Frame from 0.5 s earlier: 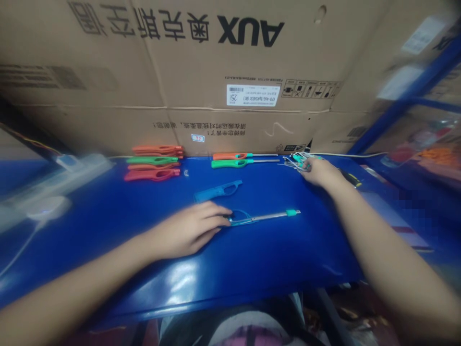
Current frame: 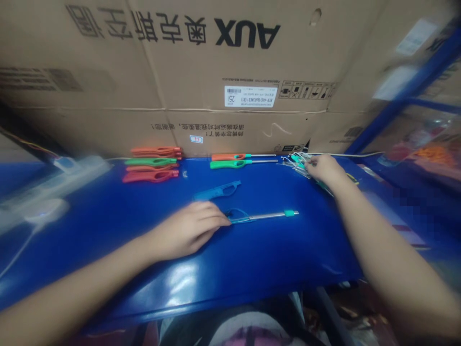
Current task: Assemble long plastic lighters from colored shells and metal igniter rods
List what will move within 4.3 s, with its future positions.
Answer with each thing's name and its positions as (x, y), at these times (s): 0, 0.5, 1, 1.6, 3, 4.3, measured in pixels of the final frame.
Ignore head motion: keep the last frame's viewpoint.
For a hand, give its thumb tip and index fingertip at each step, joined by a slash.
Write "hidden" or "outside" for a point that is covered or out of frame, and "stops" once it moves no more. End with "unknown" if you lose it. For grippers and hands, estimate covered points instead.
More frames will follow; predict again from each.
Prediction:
small green plastic trigger: hidden hidden hidden hidden (243, 203) (228, 219)
left hand: (217, 229)/(233, 227) (220, 227)/(231, 222) (222, 223)/(227, 222) (224, 222)/(224, 224) (220, 220)/(225, 214) (222, 228)/(224, 220)

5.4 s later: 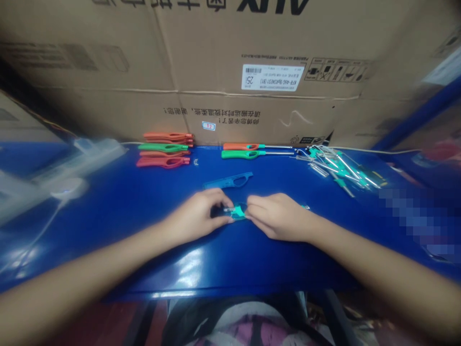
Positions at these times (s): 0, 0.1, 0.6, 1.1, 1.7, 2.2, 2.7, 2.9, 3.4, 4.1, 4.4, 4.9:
blue lighter shell with metal rod: (241, 216) (242, 216) (240, 217) (239, 218) (240, 216) (242, 215) (240, 215) (241, 214) (245, 213) (245, 213) (245, 213) (251, 213)
left hand: (233, 219)/(233, 210) (233, 219)/(233, 210) (233, 219)/(233, 210) (233, 218)/(233, 210) (231, 217)/(240, 204) (232, 219)/(243, 208) (232, 217)/(242, 208) (231, 217)/(242, 208) (231, 218)/(235, 215) (231, 218)/(238, 216) (231, 217)/(238, 215) (231, 218)/(235, 210)
right hand: (249, 216)/(253, 218) (251, 215)/(254, 218) (250, 216)/(252, 219) (251, 216)/(252, 218) (249, 214)/(249, 216) (250, 213)/(250, 216) (252, 219)/(244, 217) (253, 216)/(250, 216) (262, 212)/(259, 214) (259, 212)/(258, 215) (257, 210)/(259, 213) (266, 186)/(263, 182)

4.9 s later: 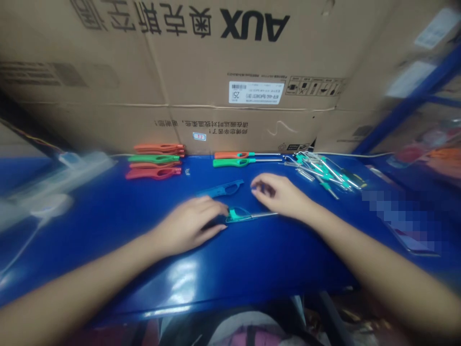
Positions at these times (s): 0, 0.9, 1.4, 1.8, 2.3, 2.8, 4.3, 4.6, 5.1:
translucent gas cartridge: hidden (218, 222) (219, 214) (220, 215) (219, 214) (218, 211) (218, 215) stops
small silvery valve lever: hidden (259, 182) (233, 205) (230, 207) (229, 205) (229, 209) (231, 213) stops
left hand: (224, 226)/(228, 219) (227, 230)/(233, 215) (227, 221)/(235, 203) (222, 223)/(229, 214) (224, 220)/(225, 215) (225, 216)/(229, 213) (224, 219)/(231, 215) stops
right hand: (257, 193)/(254, 189) (264, 191)/(263, 185) (237, 218)/(233, 209) (241, 226)/(235, 218) (240, 220)/(244, 220) (235, 217)/(239, 215) stops

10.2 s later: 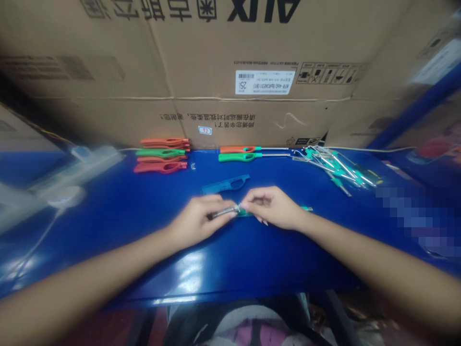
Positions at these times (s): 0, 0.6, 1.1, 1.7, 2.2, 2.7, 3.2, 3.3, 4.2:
left hand: (233, 216)/(240, 210) (231, 215)/(239, 207) (227, 215)/(231, 211) (224, 213)/(230, 212) (224, 214)/(229, 212) (224, 216)/(230, 213) (226, 216)/(230, 214) (226, 216)/(230, 214) (231, 226)/(244, 217)
right hand: (240, 207)/(243, 211) (239, 207)/(243, 212) (243, 208)/(243, 207) (248, 205)/(242, 206) (250, 224)/(232, 210) (249, 225)/(233, 212) (252, 226)/(233, 214) (252, 225)/(233, 214) (251, 213)/(244, 208)

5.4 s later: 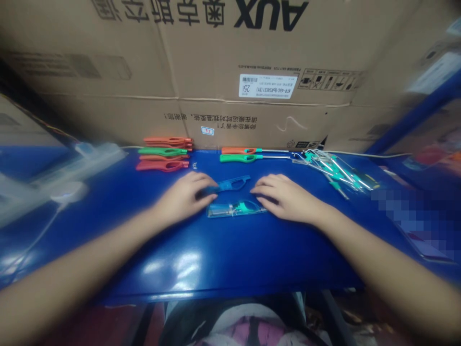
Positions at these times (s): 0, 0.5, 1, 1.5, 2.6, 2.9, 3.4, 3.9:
blue lighter cover shell: (227, 185) (231, 189) (234, 205) (233, 207) (235, 206) (235, 202) (235, 198) (233, 209)
small green plastic trigger: (242, 207) (242, 207) hidden hidden hidden hidden (251, 200) hidden
left hand: (216, 195)/(219, 189) (218, 189)/(219, 194) (225, 216)/(230, 204) (223, 218)/(230, 207) (227, 213)/(229, 206) (226, 211)/(228, 203) (228, 211)/(233, 192) (231, 220)/(230, 210)
right hand: (259, 199)/(250, 195) (254, 199)/(245, 174) (246, 213)/(242, 198) (246, 216)/(240, 202) (248, 211)/(249, 209) (248, 208)/(247, 204) (256, 197)/(257, 200) (250, 212)/(243, 206)

